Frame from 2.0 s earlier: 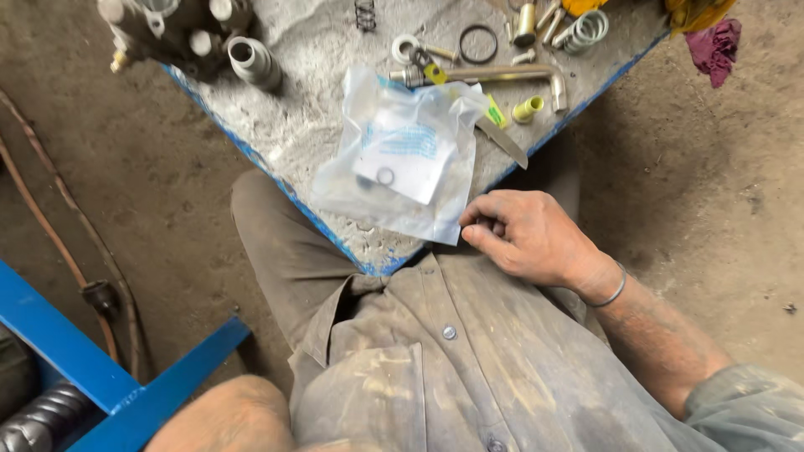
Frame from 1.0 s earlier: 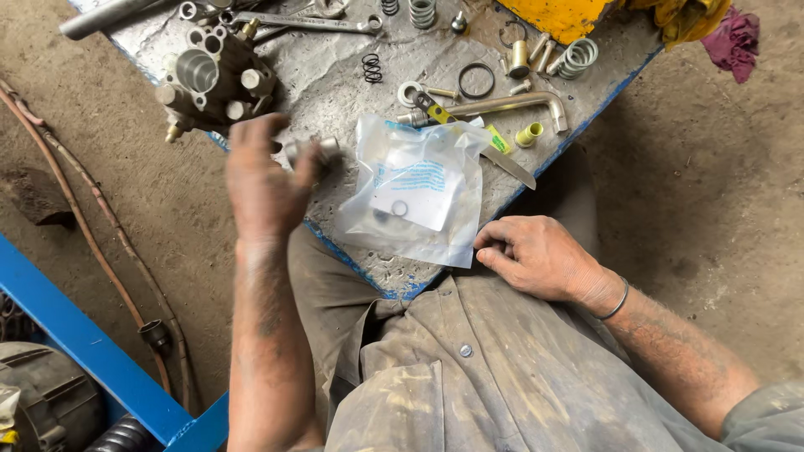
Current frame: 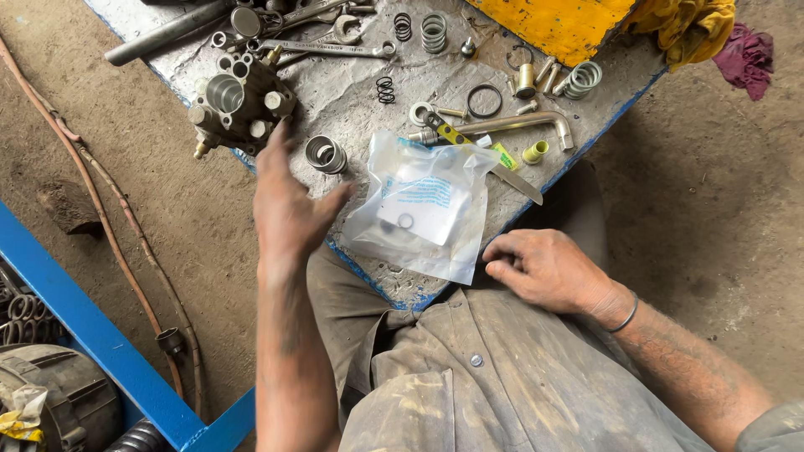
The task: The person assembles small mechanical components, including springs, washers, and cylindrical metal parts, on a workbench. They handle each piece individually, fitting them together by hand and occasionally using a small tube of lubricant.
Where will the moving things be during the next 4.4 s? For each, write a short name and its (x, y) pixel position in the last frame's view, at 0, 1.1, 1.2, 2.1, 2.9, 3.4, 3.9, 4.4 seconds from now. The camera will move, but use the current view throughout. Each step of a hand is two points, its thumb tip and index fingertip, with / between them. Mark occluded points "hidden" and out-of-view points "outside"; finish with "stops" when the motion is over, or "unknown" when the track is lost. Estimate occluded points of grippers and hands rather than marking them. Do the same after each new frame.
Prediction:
translucent plastic bag with blue print: (421, 207) (402, 208) (402, 211) (387, 210) (390, 216) stops
white paper slip: (422, 210) (404, 209) (404, 212) (398, 205) stops
silver metal washer: (421, 113) (421, 113) (421, 113) (421, 113) (421, 113) (421, 113) (421, 113) (392, 134)
thin wire circlip: (431, 118) (431, 118) (431, 118) (431, 118) (423, 117) (417, 115) stops
small black O-ring: (406, 221) (387, 224) (385, 225) hidden hidden hidden hidden hidden
small dark valve seal: (387, 226) hidden hidden (362, 238) stops
left hand: (347, 190)/(278, 129) (348, 234)/(348, 217) (347, 235)/(345, 219) (336, 228)/(333, 218) (343, 244)/(320, 224) (335, 225)/(319, 206) (341, 227)/(329, 209) (338, 240)/(329, 222)
right hand: (492, 267)/(489, 257) (424, 230)/(421, 221) (429, 237)/(422, 224) (416, 228)/(423, 228) (411, 114)/(411, 106) (423, 99)/(412, 93) (426, 88)/(412, 92) (399, 123)/(397, 120)

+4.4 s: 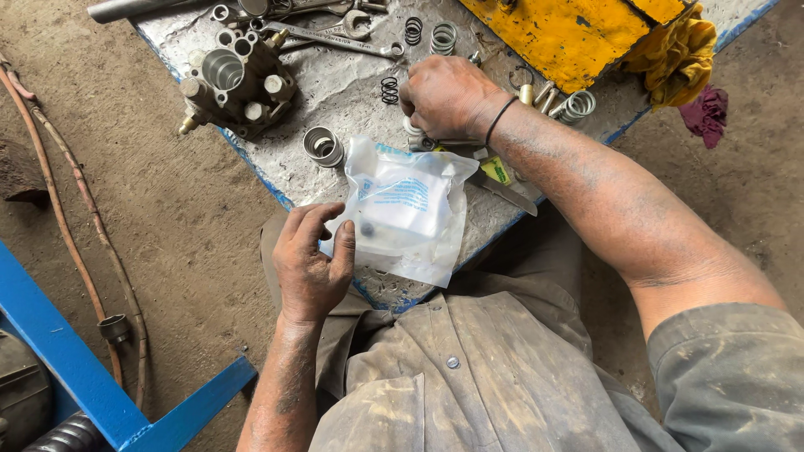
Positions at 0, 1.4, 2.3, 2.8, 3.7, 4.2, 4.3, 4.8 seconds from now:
silver metal washer: (413, 126) (408, 242) (423, 252) (435, 257) (448, 260) (440, 259) (442, 258) (435, 248)
left hand: (348, 223)/(341, 205) (385, 237)/(406, 242) (420, 257)/(433, 252) (424, 272)/(442, 257) (429, 272)/(438, 254) (427, 280)/(429, 246) (433, 275)/(434, 242) (405, 254)/(429, 251)
right hand: (417, 117)/(415, 115) (453, 241)/(442, 227) (434, 267)/(429, 255) (433, 264)/(438, 259) (447, 261)/(443, 246) (447, 253)/(440, 241) (447, 248)/(438, 244) (443, 251)/(437, 262)

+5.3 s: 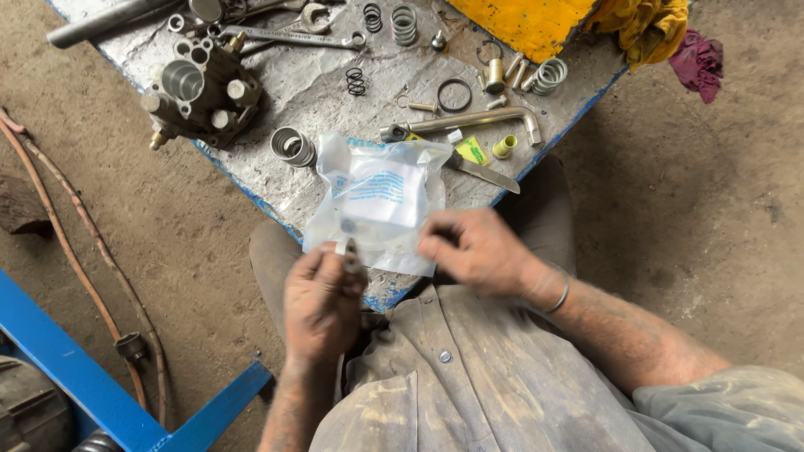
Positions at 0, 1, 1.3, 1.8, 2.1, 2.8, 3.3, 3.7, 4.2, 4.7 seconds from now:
translucent plastic bag with blue print: (377, 201) (371, 205) (366, 205) (370, 205) (368, 193) (370, 178) (398, 218) (380, 232) (351, 232) (342, 222)
white paper slip: (382, 188) (378, 195) (385, 200) (489, 164) (491, 148) (500, 155) hidden hidden hidden (405, 181)
silver metal washer: (343, 249) (317, 222) (314, 219) (304, 221) (306, 219) (313, 216) (353, 245) (374, 263) (393, 255) (398, 251)
left hand: (332, 257)/(346, 258) (324, 229)/(322, 225) (319, 226)/(318, 223) (312, 225)/(312, 221) (423, 240)/(380, 226) (347, 207)/(322, 217) (374, 237)/(354, 244) (388, 267)/(367, 265) (389, 265)/(383, 252) (396, 257)/(392, 247)
right hand: (425, 247)/(427, 250) (394, 231)/(395, 213) (417, 217)/(408, 210) (538, 166)/(530, 173) (535, 154)/(528, 162) (543, 161)/(535, 167) (446, 225)/(444, 210) (436, 194)/(437, 192) (397, 166)/(410, 169) (420, 198)/(420, 198)

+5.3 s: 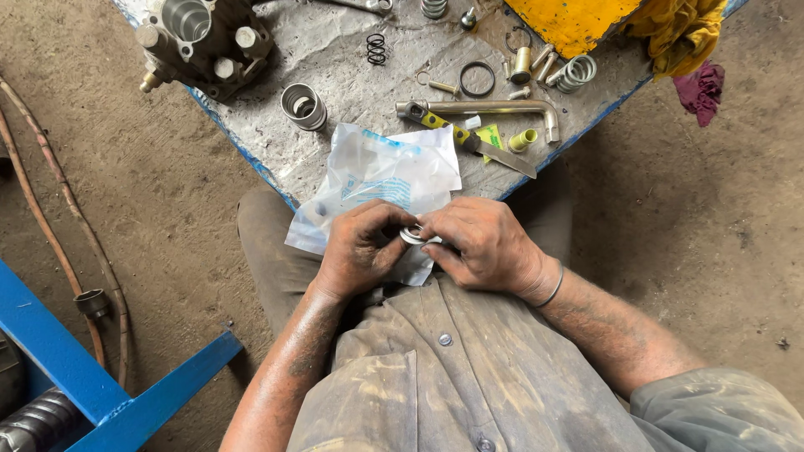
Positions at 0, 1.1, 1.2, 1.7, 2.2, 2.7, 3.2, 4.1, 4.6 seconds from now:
white paper slip: (431, 158) (431, 158) (431, 158) (431, 158) (431, 158) (431, 158) (406, 140) (499, 80) (770, 92)
silver metal washer: (412, 235) (409, 228) (410, 228) (429, 219) (422, 223) (301, 197) (314, 189) (307, 194) (316, 209)
small black O-ring: (415, 231) (409, 224) (410, 224) (427, 215) hidden hidden hidden hidden hidden
left hand: (408, 233)/(407, 221) (409, 230)/(395, 227) (409, 231)/(395, 228) (423, 232)/(412, 229) (424, 235)/(422, 211) (302, 199)/(305, 196) (314, 194)/(314, 180) (310, 199)/(318, 197) (310, 215)/(315, 193)
right hand: (427, 245)/(430, 235) (422, 234)/(424, 228) (422, 233)/(425, 227) (439, 219)/(442, 214) (433, 222)/(437, 217) (464, 192)/(464, 176) (412, 214)/(426, 158) (560, 102)/(550, 110) (766, 91)/outside

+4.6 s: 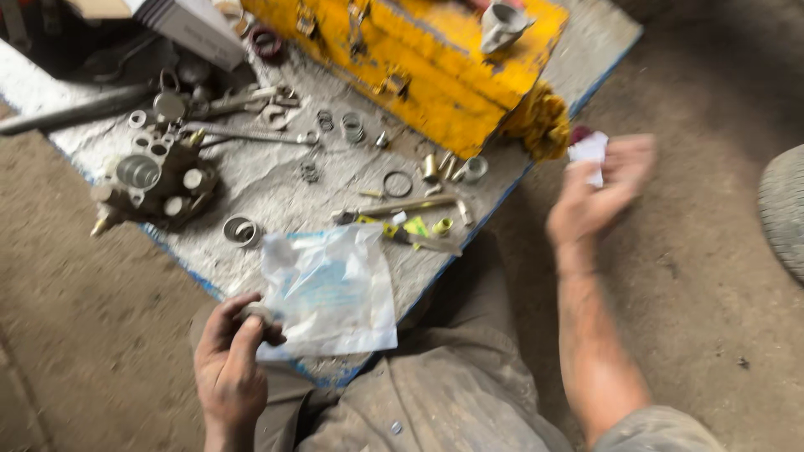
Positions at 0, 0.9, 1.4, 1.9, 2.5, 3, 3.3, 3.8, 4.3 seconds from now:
translucent plastic bag with blue print: (329, 289) (327, 267) (311, 272) (328, 278) (325, 300) (317, 302) (307, 303) (310, 300) (325, 300)
left hand: (252, 320)/(256, 298) (341, 302)/(321, 297) (275, 283)/(275, 294) (322, 313)/(318, 313) (280, 313)/(274, 317) (262, 310)/(270, 318) (263, 308)/(271, 312) stops
right hand: (586, 155)/(622, 142) (365, 302)/(342, 287) (354, 321)/(343, 295) (352, 314)/(346, 307) (348, 310)/(305, 298) (341, 316)/(319, 305) (318, 313)/(289, 305) (328, 305)/(307, 292) (352, 298)/(353, 289)

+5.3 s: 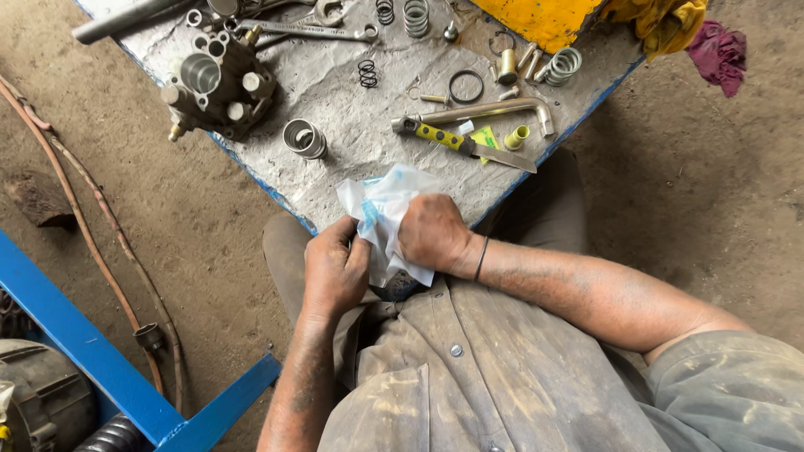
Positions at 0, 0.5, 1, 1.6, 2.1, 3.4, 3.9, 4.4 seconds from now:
translucent plastic bag with blue print: (387, 220) (398, 221) (390, 204) stops
small dark valve seal: hidden hidden (492, 165) hidden hidden (422, 254) stops
left hand: (362, 235)/(362, 237) (343, 225)/(343, 223) (335, 224)/(327, 208) (366, 245)/(362, 230) (400, 251)/(405, 237) (412, 266)/(415, 254) (414, 264)/(413, 256) (419, 264)/(412, 240)
right hand: (392, 233)/(403, 229) (411, 214)/(438, 219) (506, 156)/(483, 157) (383, 84)/(385, 80) (409, 248)/(410, 234) (431, 262)/(425, 253) (427, 261)/(426, 254) (430, 245)/(425, 246)

